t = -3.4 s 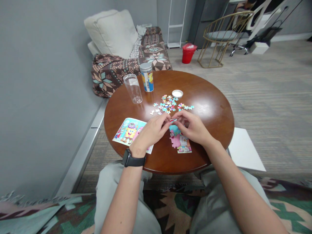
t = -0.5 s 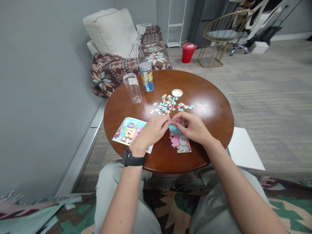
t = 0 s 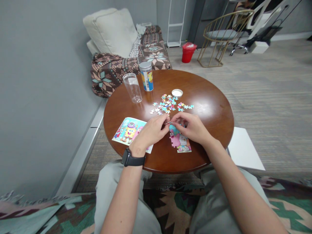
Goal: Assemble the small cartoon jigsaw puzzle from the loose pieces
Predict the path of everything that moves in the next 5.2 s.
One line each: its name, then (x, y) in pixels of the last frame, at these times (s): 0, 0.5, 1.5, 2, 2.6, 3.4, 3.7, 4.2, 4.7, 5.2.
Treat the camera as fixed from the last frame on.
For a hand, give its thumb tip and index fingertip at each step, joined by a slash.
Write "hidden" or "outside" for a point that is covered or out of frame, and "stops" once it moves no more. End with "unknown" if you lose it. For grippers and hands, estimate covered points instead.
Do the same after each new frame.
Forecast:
left hand: (167, 125)/(168, 126) (170, 123)/(169, 127) (169, 120)/(168, 128) (166, 122)/(171, 120) (168, 122)/(171, 121) (170, 122)/(166, 120) (170, 121)/(165, 118) (170, 121)/(165, 118) (171, 120)/(167, 120) (173, 122)/(167, 121)

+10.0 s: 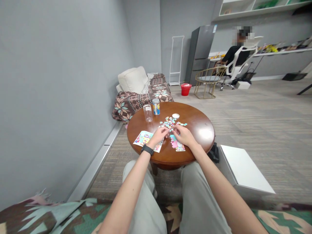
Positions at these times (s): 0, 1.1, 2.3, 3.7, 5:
left hand: (170, 130)/(168, 134) (169, 131)/(169, 133) (170, 132)/(169, 134) (164, 132)/(168, 131) (165, 132)/(169, 133)
right hand: (173, 131)/(171, 130) (174, 131)/(175, 132) (182, 128)/(180, 129) (185, 130)/(181, 127) (183, 131)/(181, 127)

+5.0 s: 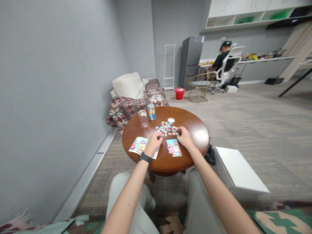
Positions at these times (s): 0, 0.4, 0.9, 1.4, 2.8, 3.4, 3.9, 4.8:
right hand: (179, 136)/(177, 132) (179, 136)/(176, 132) (179, 136)/(175, 133) (174, 135)/(170, 136) (176, 134)/(173, 135) (179, 135)/(174, 136) (179, 135)/(174, 138) (177, 135)/(171, 134)

